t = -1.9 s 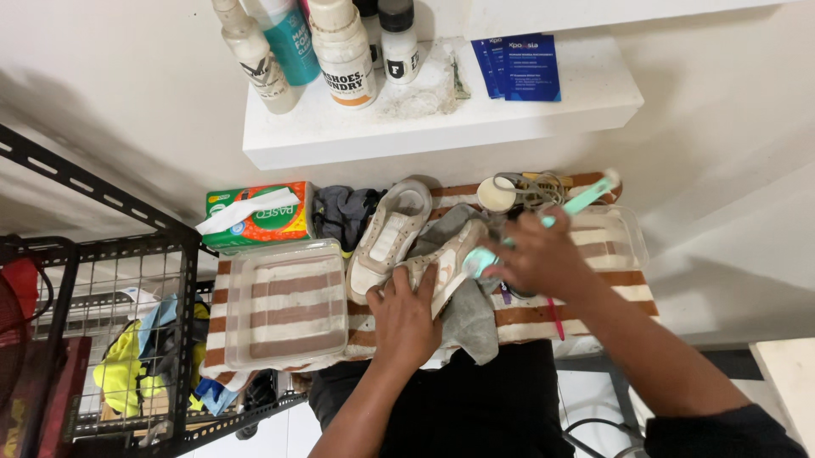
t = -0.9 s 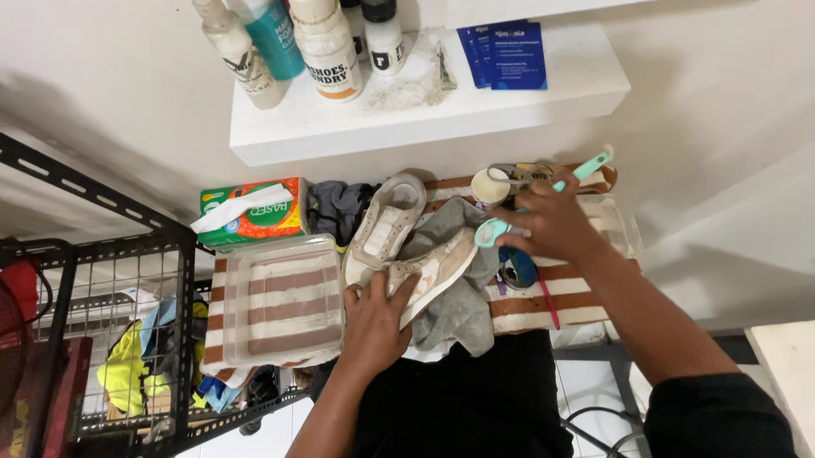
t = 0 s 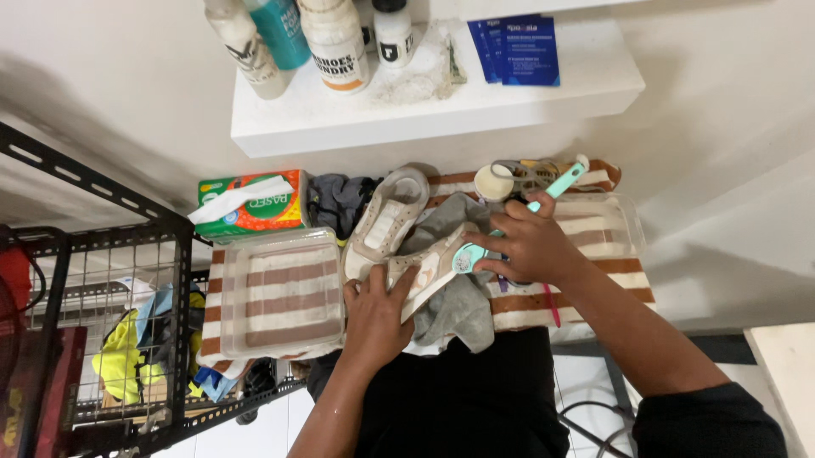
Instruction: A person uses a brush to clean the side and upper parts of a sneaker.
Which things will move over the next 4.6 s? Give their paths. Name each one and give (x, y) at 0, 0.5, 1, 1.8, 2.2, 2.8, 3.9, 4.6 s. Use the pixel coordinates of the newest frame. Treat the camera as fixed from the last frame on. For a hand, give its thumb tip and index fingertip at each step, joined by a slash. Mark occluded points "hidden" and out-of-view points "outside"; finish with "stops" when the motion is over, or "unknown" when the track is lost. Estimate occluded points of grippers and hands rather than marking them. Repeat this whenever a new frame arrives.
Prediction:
beige and white sneaker: (423, 270) (428, 268) (428, 266) (432, 266) (432, 269) (406, 286) (400, 292) (400, 292)
mint green long-handled brush: (522, 216) (514, 237) (533, 237) (529, 254) (544, 234) (663, 242) (539, 200) (528, 194)
left hand: (409, 328)/(417, 274) (417, 324)/(421, 272) (424, 326)/(424, 275) (424, 322)/(429, 277) (425, 326)/(423, 277) (470, 289)/(433, 245) (461, 286)/(458, 235) (462, 287)/(460, 239)
right hand: (472, 279)/(477, 247) (459, 293)/(466, 267) (467, 279)/(474, 248) (468, 295)/(476, 270) (482, 269)/(486, 243) (583, 243)/(617, 245) (485, 220)/(510, 224) (481, 227)/(506, 221)

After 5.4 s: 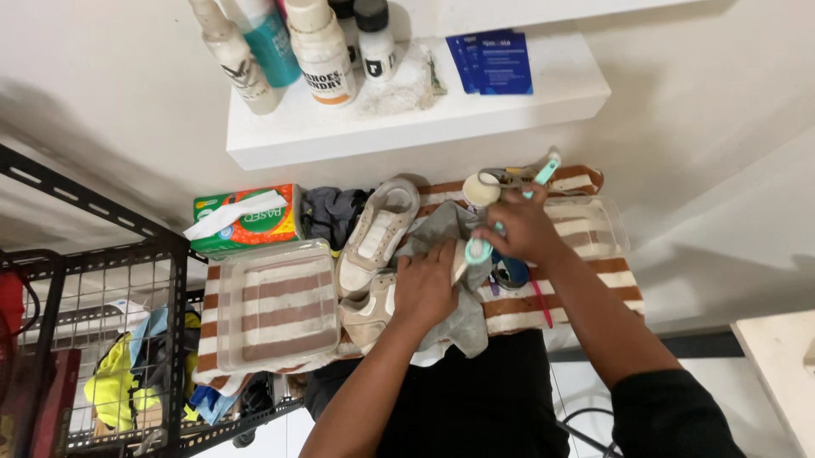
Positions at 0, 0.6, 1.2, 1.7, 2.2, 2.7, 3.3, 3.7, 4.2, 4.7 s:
beige and white sneaker: (395, 300) (398, 303) (396, 307) (397, 307) (399, 301) (400, 286) (414, 283) (410, 268) (414, 268) (413, 262)
mint green long-handled brush: (513, 207) (528, 201) (523, 220) (521, 222) (563, 180) (515, 234) (461, 217) (436, 200) stops
grey cleaning cloth: (461, 303) (461, 303) (461, 303) (461, 303) (461, 303) (461, 303) (461, 303) (461, 303) (451, 290) (433, 275)
left hand: (457, 293)/(454, 245) (454, 303)/(457, 249) (458, 316)/(466, 261) (457, 318)/(464, 261) (454, 305)/(458, 248) (441, 292)/(413, 245) (404, 348)/(386, 276) (417, 324)/(381, 263) (422, 321)/(395, 269) (436, 321)/(397, 270)
right hand: (473, 239)/(496, 234) (485, 230)/(508, 227) (478, 269)/(505, 256) (475, 269)/(500, 258) (501, 213)/(526, 209) (472, 200)/(485, 219) (456, 219)/(456, 202) (461, 311)/(458, 309) (469, 269)/(472, 271) (436, 260)/(445, 246)

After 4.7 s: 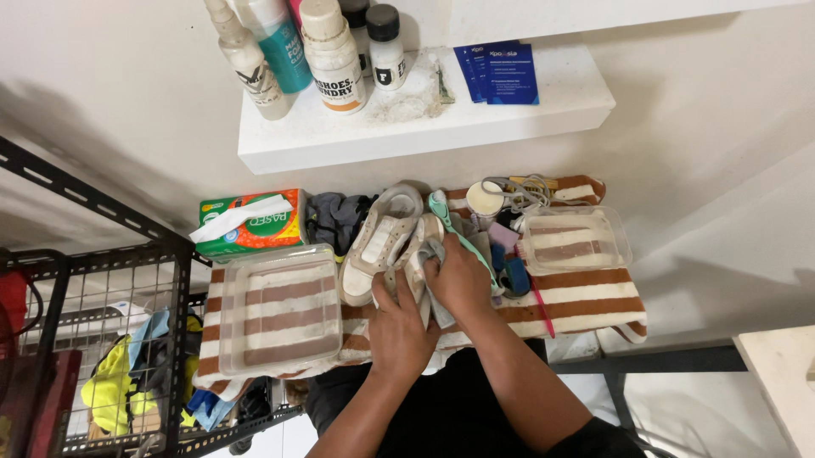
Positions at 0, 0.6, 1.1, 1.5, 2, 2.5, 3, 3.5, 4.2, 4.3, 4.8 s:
beige and white sneaker: (415, 270) (424, 272) (417, 272) (412, 276) (413, 276) (415, 274) (407, 273) (402, 284) (440, 269) (448, 260) (514, 237)
grey cleaning cloth: (437, 282) (443, 312) (446, 286) (452, 263) (443, 275) (450, 270) (441, 273) (451, 282) (468, 292) stops
left hand: (437, 329)/(400, 277) (434, 310)/(412, 279) (436, 333)/(406, 278) (410, 342)/(402, 289) (407, 326)/(412, 290) (402, 332)/(408, 289) (433, 329)/(397, 283) (410, 352)/(388, 305) (424, 324)/(406, 287) (420, 309)/(405, 263) (425, 311)/(383, 260)
right hand: (438, 268)/(447, 255) (441, 311)/(447, 296) (457, 251)/(464, 247) (464, 234)/(473, 231) (449, 247)/(458, 243) (446, 239)/(454, 238) (433, 245)/(446, 245) (459, 239)/(457, 230) (493, 252)/(482, 212) (501, 256)/(495, 216) (553, 272)/(598, 220)

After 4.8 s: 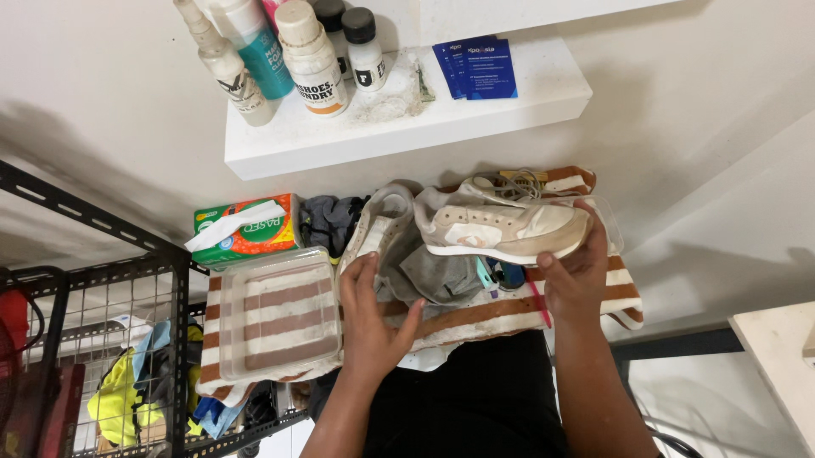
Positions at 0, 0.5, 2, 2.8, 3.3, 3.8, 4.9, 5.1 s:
beige and white sneaker: (503, 229) (445, 246) (422, 249) (411, 278) (418, 287) (403, 290) (418, 285) (419, 282)
mint green long-handled brush: (481, 268) (481, 268) (574, 255) (575, 228) (530, 237) (514, 250) (512, 269) (515, 260)
left hand: (418, 306)/(374, 258) (470, 317)/(448, 258) (426, 296)/(401, 263) (448, 298)/(441, 252) (464, 301)/(454, 265) (467, 308)/(457, 271) (471, 315)/(450, 269) (461, 303)/(446, 259)
right hand: (542, 261)/(584, 208) (438, 313)/(480, 262) (589, 277)/(583, 271) (565, 241)/(569, 244) (499, 269)/(476, 260) (450, 325)/(466, 291) (451, 335)/(460, 303) (447, 322)/(466, 282)

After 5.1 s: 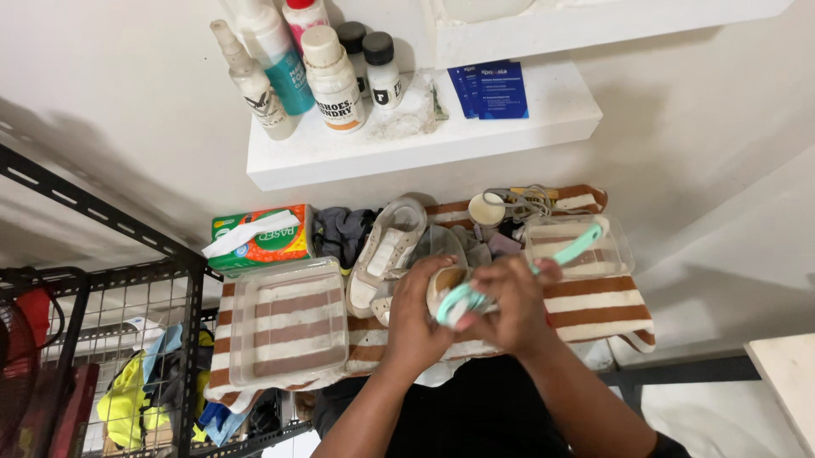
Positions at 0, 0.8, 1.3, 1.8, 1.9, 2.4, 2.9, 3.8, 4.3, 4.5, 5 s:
beige and white sneaker: (427, 293) (427, 293) (423, 293) (428, 294) (426, 297) (407, 296) (412, 287) (420, 282) (403, 302) (408, 314) (446, 268)
mint green long-handled brush: (522, 275) (516, 274) (511, 269) (511, 273) (516, 258) (546, 279) (541, 300) (523, 284) (674, 276) (671, 265) (653, 259)
left hand: (468, 316)/(454, 272) (454, 310)/(442, 276) (453, 313)/(438, 276) (458, 318)/(441, 278) (449, 316)/(443, 278) (474, 341)/(474, 302) (486, 371)/(479, 304) (478, 335)/(460, 299) (406, 338)/(398, 306) (405, 373)/(408, 310) (435, 334)/(444, 305)
right hand: (453, 333)/(473, 294) (462, 330)/(477, 289) (450, 330)/(468, 290) (454, 327)/(467, 292) (462, 306)/(476, 280) (474, 343)/(492, 308) (470, 374)/(489, 333) (467, 342)/(482, 309) (583, 256)/(613, 280) (578, 255)/(608, 271) (568, 254)/(601, 270)

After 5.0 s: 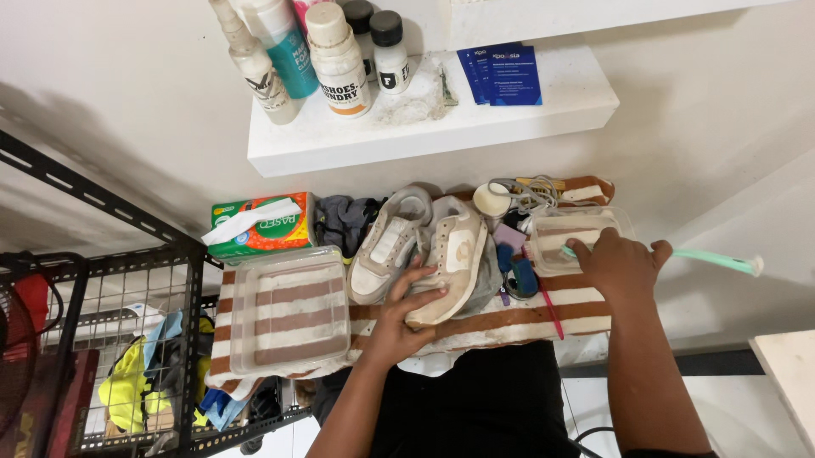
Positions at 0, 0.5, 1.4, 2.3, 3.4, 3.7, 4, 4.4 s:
mint green long-handled brush: (662, 253) (599, 254) (544, 275) (547, 270) (521, 264) (521, 251) (521, 244) (504, 257)
left hand: (439, 327)/(449, 297) (451, 323)/(444, 293) (458, 318)/(460, 280) (460, 317)/(463, 275) (444, 328)/(444, 288) (433, 333)/(432, 299) (426, 329)/(427, 296) (423, 328)/(424, 295)
right hand: (575, 247)/(608, 263) (540, 256)/(556, 265) (484, 285)/(497, 297) (495, 279)/(506, 289) (476, 282)/(488, 290) (476, 265)/(488, 274) (479, 257)/(489, 267) (458, 286)/(473, 293)

